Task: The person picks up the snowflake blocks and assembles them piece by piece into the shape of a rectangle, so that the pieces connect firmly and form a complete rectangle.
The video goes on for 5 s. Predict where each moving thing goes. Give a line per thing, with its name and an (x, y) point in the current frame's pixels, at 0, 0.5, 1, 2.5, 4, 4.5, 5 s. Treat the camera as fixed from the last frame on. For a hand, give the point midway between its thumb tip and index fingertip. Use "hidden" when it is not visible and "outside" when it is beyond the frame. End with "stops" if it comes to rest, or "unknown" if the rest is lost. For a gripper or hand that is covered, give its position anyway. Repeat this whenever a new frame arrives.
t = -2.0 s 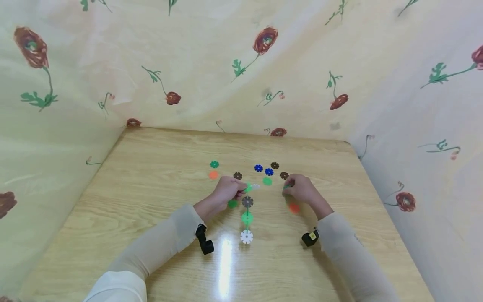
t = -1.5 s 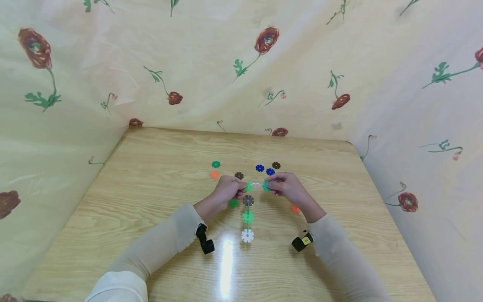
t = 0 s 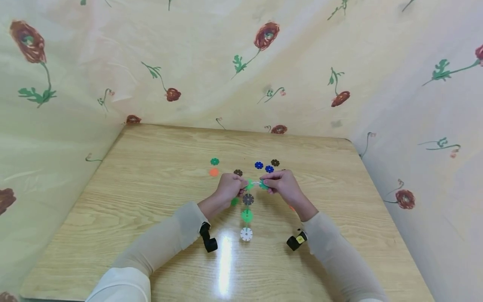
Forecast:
snowflake block assembly: (248, 200) (249, 200) (245, 198) (243, 200) (245, 199) (250, 204) (251, 221)
teal snowflake block: (263, 185) (263, 184) (260, 182) (258, 184) (256, 182) (239, 186) (237, 204)
orange snowflake block: (291, 207) (292, 206) (294, 205) (269, 187) (263, 181) hidden hidden
left hand: (256, 184) (257, 184) (253, 183) (251, 185) (249, 186) (246, 201) (243, 218)
right hand: (270, 180) (271, 180) (298, 201) (276, 190) (274, 182) (275, 179) (273, 185)

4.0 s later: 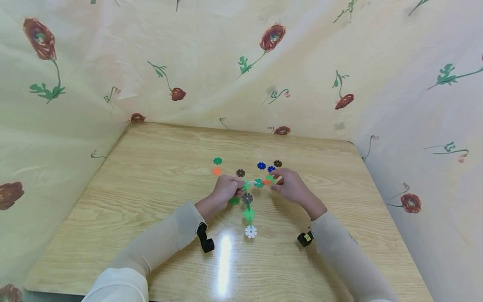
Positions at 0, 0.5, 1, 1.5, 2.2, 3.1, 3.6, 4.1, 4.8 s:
snowflake block assembly: (248, 200) (253, 204) (253, 221) (254, 221) (254, 221) (254, 224) (253, 225) (252, 225) (264, 208)
teal snowflake block: (259, 183) (243, 186) (241, 204) (241, 204) (241, 205) (243, 206) (242, 206) (241, 207) (253, 205)
orange snowflake block: (267, 182) hidden hidden hidden (243, 196) (243, 197) (242, 198) (241, 199) (246, 201)
light green snowflake block: (270, 178) (270, 179) (267, 185) (262, 186) (246, 188) (243, 188) (240, 190) (241, 192) (238, 197)
left hand: (252, 186) (249, 201) (246, 218) (245, 214) (248, 205) (249, 206) (247, 206) (246, 207) (253, 206)
right hand: (277, 182) (278, 180) (276, 186) (268, 187) (254, 188) (251, 187) (250, 190) (251, 192) (245, 194)

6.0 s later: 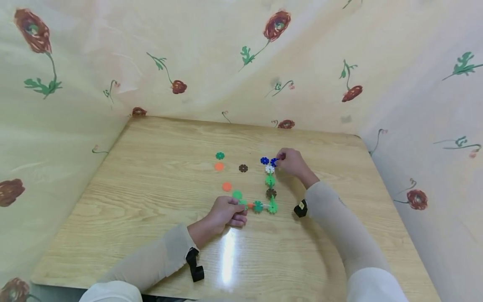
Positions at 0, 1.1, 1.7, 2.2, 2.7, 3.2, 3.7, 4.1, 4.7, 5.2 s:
blue snowflake block: (274, 162) (246, 194) (243, 196) stops
brown snowflake block: (291, 169) (291, 169) (291, 169) (291, 169) (290, 169) (265, 165) (245, 180) (242, 188) stops
right hand: (283, 161) (252, 195) (251, 194) (297, 163) (298, 169) (274, 165) (254, 180) (252, 188) (252, 189) (278, 158)

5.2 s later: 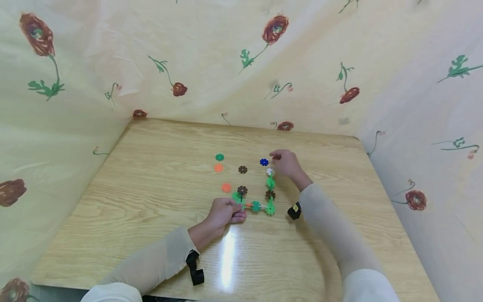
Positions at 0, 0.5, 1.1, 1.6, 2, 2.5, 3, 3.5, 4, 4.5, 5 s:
snowflake block assembly: (268, 207) (267, 207) (267, 208) (267, 208) (263, 211) (261, 211) stops
brown snowflake block: (280, 159) (280, 158) (279, 159) (266, 161) (247, 178) (247, 184) stops
right hand: (277, 159) (289, 159) (290, 158) (273, 161) (256, 176) (255, 184) (254, 185) (255, 185) (257, 175) (271, 159) (271, 161)

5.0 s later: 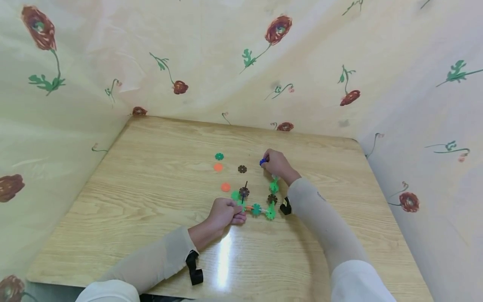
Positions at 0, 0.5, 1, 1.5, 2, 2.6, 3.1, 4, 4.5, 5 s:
snowflake block assembly: (257, 210) (257, 210) (257, 210) (257, 211) (257, 211) (257, 212) (262, 217) (264, 217) stops
teal snowflake block: (257, 210) (256, 210) (257, 210) (256, 211) (256, 211) (257, 212) (262, 217) (264, 217) stops
orange snowflake block: (250, 208) (249, 209) (250, 208) (250, 209) (249, 209) (250, 211) (254, 217) stops
light green snowflake block: (243, 206) (243, 207) (244, 206) (244, 208) (243, 208) (244, 209) (247, 216) stops
blue snowflake block: (242, 200) (243, 200) (243, 200) (243, 201) (243, 201) (243, 202) (247, 209) stops
brown snowflake block: (244, 192) (244, 192) (245, 192) (244, 192) (244, 193) (245, 194) (248, 200) stops
brown snowflake block: (246, 185) (246, 185) (246, 185) (247, 185) (247, 185) (246, 186) (248, 192) stops
blue snowflake block: (263, 162) (253, 167) (248, 176) (249, 177) (249, 179) (249, 180) stops
left hand: (251, 209) (252, 210) (251, 209) (251, 209) (251, 210) (252, 209) (252, 213) (253, 189) stops
right hand: (271, 162) (262, 166) (258, 174) (259, 175) (258, 177) (258, 178) (257, 182) (250, 170) (253, 173) (258, 174)

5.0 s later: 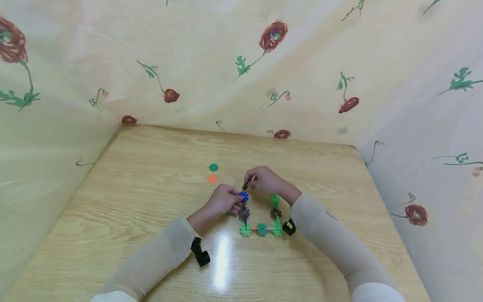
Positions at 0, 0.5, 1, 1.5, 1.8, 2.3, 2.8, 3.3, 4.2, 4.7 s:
snowflake block assembly: (262, 229) (263, 230) (263, 231) (263, 230) (263, 229) (266, 229) (266, 229) (274, 237) (273, 239) (266, 237)
teal snowflake block: (262, 229) (263, 230) (262, 231) (263, 230) (263, 229) (266, 229) (267, 229) (275, 237) (273, 239) (266, 237)
orange snowflake block: (254, 230) (255, 231) (255, 233) (255, 232) (255, 230) (258, 231) (259, 232) (268, 241) (265, 243) (259, 239)
light green snowflake block: (245, 230) (247, 232) (247, 234) (247, 233) (247, 231) (250, 232) (251, 234) (260, 245) (257, 246) (250, 241)
blue snowflake block: (244, 221) (246, 223) (246, 224) (247, 223) (247, 222) (250, 223) (249, 224) (257, 235) (255, 236) (249, 231)
brown snowflake block: (244, 214) (245, 215) (246, 216) (247, 213) (246, 213) (248, 214) (248, 216) (255, 226) (253, 228) (247, 222)
brown snowflake block: (244, 206) (245, 207) (245, 207) (246, 206) (245, 205) (247, 207) (247, 208) (253, 218) (252, 219) (245, 215)
blue snowflake block: (244, 196) (245, 197) (246, 199) (245, 197) (245, 197) (246, 198) (246, 200) (251, 210) (251, 210) (245, 206)
brown snowflake block: (245, 185) (245, 188) (245, 190) (244, 189) (244, 188) (245, 190) (244, 192) (249, 201) (249, 202) (242, 197)
light green snowflake block: hidden hidden hidden hidden hidden hidden hidden hidden (233, 193) (240, 181)
left hand: (250, 199) (252, 199) (251, 200) (251, 199) (249, 199) (251, 201) (252, 202) (257, 211) (257, 212) (251, 208)
right hand: (254, 186) (252, 186) (252, 188) (250, 188) (249, 188) (250, 190) (250, 182) (240, 196) (243, 194) (247, 180)

